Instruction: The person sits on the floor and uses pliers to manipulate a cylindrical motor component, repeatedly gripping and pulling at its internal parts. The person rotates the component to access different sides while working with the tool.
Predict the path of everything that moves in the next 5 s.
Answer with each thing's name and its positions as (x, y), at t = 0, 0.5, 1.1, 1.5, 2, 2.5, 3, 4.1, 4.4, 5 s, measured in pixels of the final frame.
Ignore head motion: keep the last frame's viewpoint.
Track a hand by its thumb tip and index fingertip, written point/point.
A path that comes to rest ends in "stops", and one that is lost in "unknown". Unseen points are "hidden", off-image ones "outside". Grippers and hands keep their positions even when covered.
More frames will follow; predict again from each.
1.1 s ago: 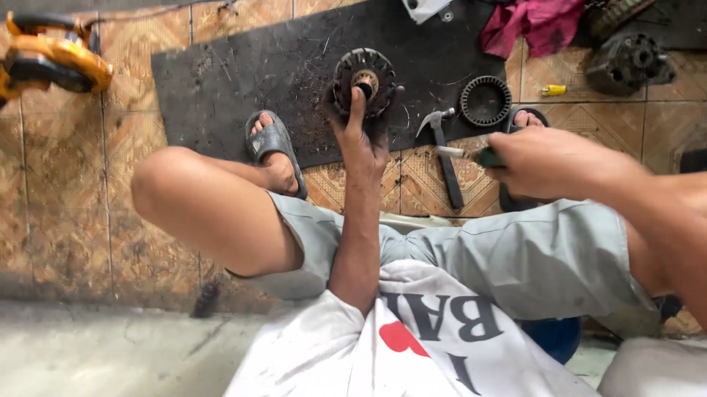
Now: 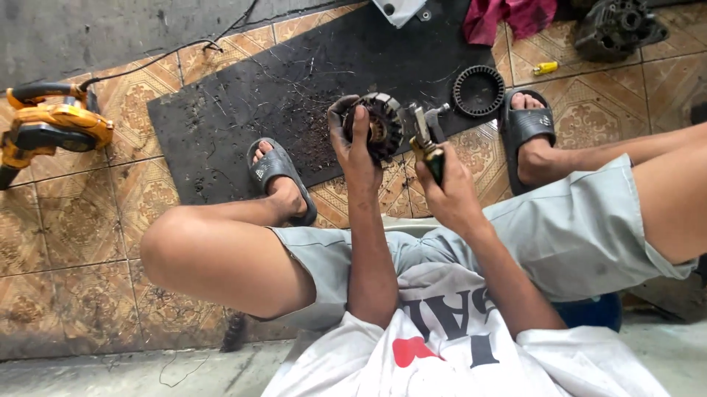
cylindrical motor armature: (377, 126) (392, 133) (420, 124) (420, 148) (412, 143) (406, 139) (407, 142) (410, 147) (418, 141) (416, 143)
pliers with yellow-green handles: (428, 149) (432, 154) (451, 164) (460, 163) (454, 162) (449, 159) (449, 158) (442, 182) (453, 169) (445, 186)
left hand: (356, 111)/(356, 98) (386, 114)/(383, 99) (449, 154)/(422, 85) (424, 184)/(438, 121) (429, 169)/(424, 113) (432, 166)/(413, 115) (433, 171)/(415, 121) (422, 186)/(426, 117) (443, 169)/(432, 115) (440, 178)/(426, 119)
right hand: (412, 169)/(423, 165) (419, 170)/(430, 157) (435, 173)/(446, 172) (460, 172)/(444, 173) (437, 173)/(440, 178) (440, 171)/(454, 163) (441, 169)/(456, 161) (442, 192)/(437, 197) (442, 178)/(452, 176) (444, 196)/(433, 199)

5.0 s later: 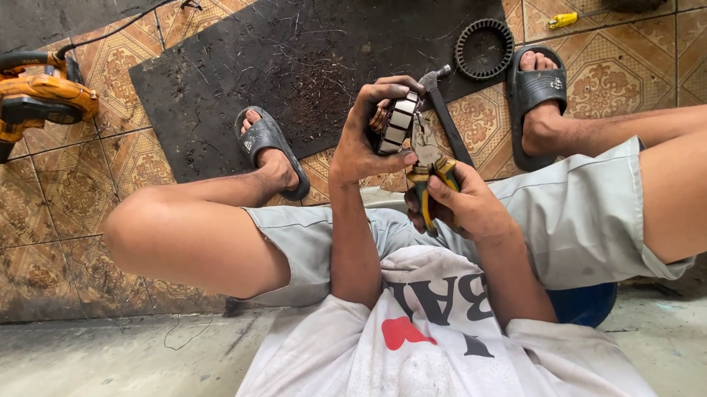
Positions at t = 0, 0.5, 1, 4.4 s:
cylindrical motor armature: (395, 121) (379, 133) (338, 137) (403, 132)
pliers with yellow-green handles: (430, 168) (492, 136) (413, 102) (446, 106)
left hand: (421, 160)/(406, 93) (384, 187)/(372, 112) (329, 187)/(330, 107) (334, 322)/(339, 329)
right hand: (428, 179)/(416, 182) (506, 144)/(475, 140) (414, 112)/(412, 118) (426, 140)/(431, 118)

